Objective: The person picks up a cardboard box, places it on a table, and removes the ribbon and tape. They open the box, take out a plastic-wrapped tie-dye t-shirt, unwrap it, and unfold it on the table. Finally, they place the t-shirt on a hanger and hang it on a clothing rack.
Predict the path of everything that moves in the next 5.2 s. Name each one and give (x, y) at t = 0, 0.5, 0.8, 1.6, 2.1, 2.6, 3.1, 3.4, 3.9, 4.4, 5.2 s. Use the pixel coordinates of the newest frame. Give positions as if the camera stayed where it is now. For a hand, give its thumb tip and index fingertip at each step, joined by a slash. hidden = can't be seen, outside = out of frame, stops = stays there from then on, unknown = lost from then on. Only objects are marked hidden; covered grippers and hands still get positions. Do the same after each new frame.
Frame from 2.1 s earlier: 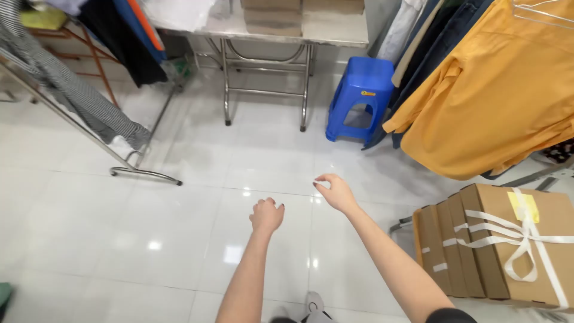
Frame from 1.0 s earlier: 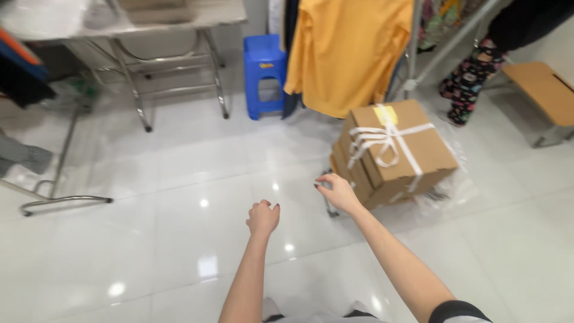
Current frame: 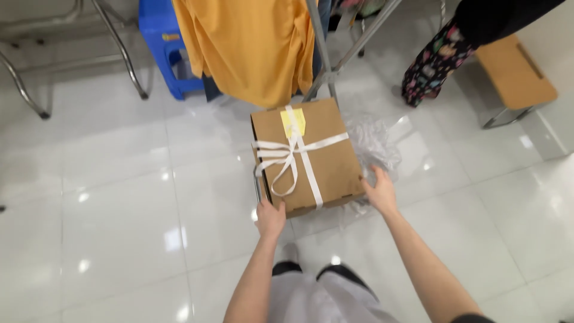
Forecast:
brown cardboard box: (307, 155) (308, 154) (311, 153) (312, 150) (326, 166) (339, 188) (383, 264) (377, 306) outside outside outside
white ribbon: (298, 149) (301, 150) (302, 149) (303, 145) (313, 153) (322, 178) (369, 260) (359, 308) outside outside outside
yellow paper note: (293, 122) (296, 122) (298, 121) (298, 117) (309, 124) (314, 141) (359, 217) (345, 258) outside outside outside
left hand: (281, 202)/(267, 201) (288, 187)/(270, 195) (287, 180)/(274, 192) (287, 160)/(274, 173) (291, 191)/(275, 187) (303, 248)/(283, 235) outside outside outside outside outside
right hand: (363, 179)/(372, 166) (357, 158)/(369, 146) (343, 153)/(350, 150) (346, 149)/(347, 154) (368, 170)/(363, 173) (397, 203)/(389, 197) (469, 309)/(455, 277) outside/(448, 317) outside outside outside

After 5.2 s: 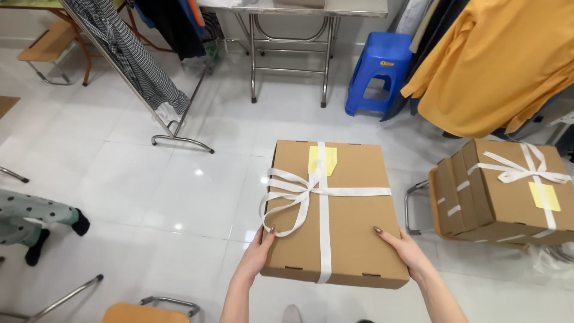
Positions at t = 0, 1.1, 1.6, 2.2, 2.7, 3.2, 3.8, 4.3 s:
brown cardboard box: (332, 212) (283, 63) (285, 14) outside outside outside outside outside
white ribbon: (317, 190) (268, 35) outside outside outside outside outside outside
yellow paper note: (322, 161) (273, 20) outside outside outside outside outside outside
left hand: (275, 226)/(271, 220) (240, 44)/(236, 58) outside/(246, 2) outside outside outside outside outside
right hand: (377, 229)/(377, 225) (294, 53)/(309, 62) (298, 5)/(308, 12) outside outside outside outside outside

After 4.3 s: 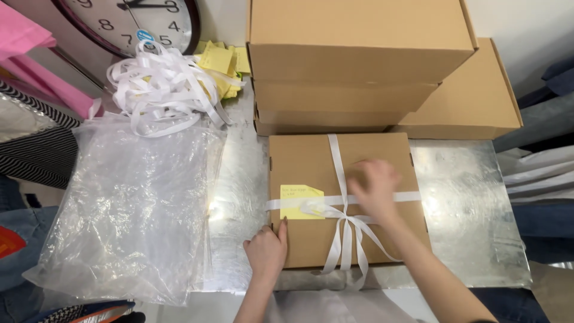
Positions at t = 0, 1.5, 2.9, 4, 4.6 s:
white ribbon: (343, 209) (343, 209) (344, 206) (345, 216) (362, 216)
yellow paper note: (301, 202) (287, 192) hidden hidden hidden
left hand: (285, 222)/(272, 239) (276, 197)/(282, 205) (304, 195)/(298, 201) (332, 235)/(333, 240) (216, 214)/(218, 215)
right hand: (353, 182)/(353, 169) (301, 184)/(299, 183) (369, 199)/(371, 200) (377, 243)/(372, 244) (459, 211)/(453, 211)

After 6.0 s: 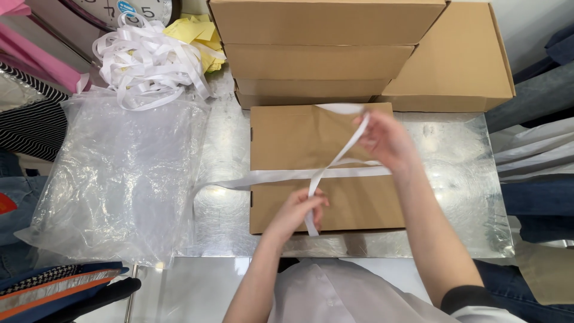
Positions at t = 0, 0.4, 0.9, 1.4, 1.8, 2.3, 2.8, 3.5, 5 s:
white ribbon: (320, 172) (320, 164) (327, 173) (329, 172) (325, 171) (327, 148) (321, 114) (306, 156) (303, 157)
left hand: (324, 199)/(324, 202) (193, 172)/(194, 168) (235, 183)/(217, 176) (282, 184)/(277, 173) (288, 179)/(282, 179) (262, 173)/(260, 188) (245, 133)/(261, 147) (323, 152)/(317, 176) (329, 140)/(323, 173)
right hand: (367, 115)/(367, 119) (452, 90)/(446, 78) (514, 112)/(528, 101) (366, 181)/(368, 161) (361, 175)/(368, 177) (386, 130)/(388, 135) (403, 112)/(393, 153) (309, 146)/(301, 137) (360, 172)/(358, 140)

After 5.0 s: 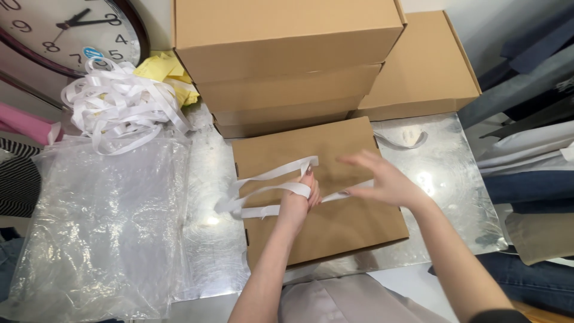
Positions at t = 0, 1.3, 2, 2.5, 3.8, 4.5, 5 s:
white ribbon: (287, 187) (275, 197) (280, 180) (273, 189) (183, 211) (182, 216) (186, 216)
left hand: (310, 167)/(309, 200) (309, 177)/(308, 189) (274, 161)/(291, 179) (284, 190)/(278, 209) (228, 221)/(231, 222) (238, 216)/(239, 208) (158, 218)/(160, 218)
right hand: (345, 195)/(338, 163) (269, 181)/(259, 172) (388, 122)/(385, 148) (301, 160)/(296, 142) (354, 184)/(385, 163) (364, 186)/(391, 169) (360, 182)/(383, 168)

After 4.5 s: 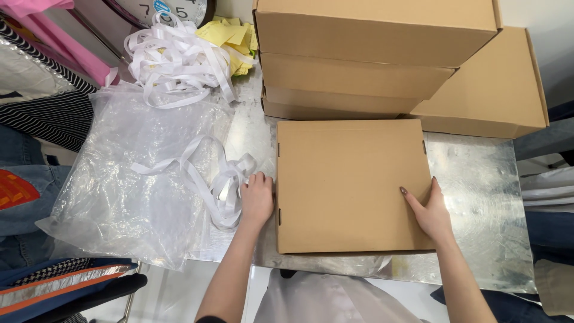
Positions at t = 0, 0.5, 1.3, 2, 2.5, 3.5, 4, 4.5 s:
white ribbon: (215, 179) (217, 180) (205, 184) (194, 179) (205, 186) (265, 174) (252, 177) (250, 182)
left hand: (266, 192)/(269, 185) (192, 176)/(194, 177) (256, 197)/(257, 196) (250, 189)/(252, 175) (186, 172)/(175, 173) (252, 173)/(256, 175) (266, 209)/(238, 168) (242, 177)/(249, 185)
right hand: (403, 190)/(435, 180) (401, 185)/(427, 177) (398, 186)/(425, 178) (397, 186)/(423, 177) (397, 187)/(423, 176) (394, 185)/(419, 176) stops

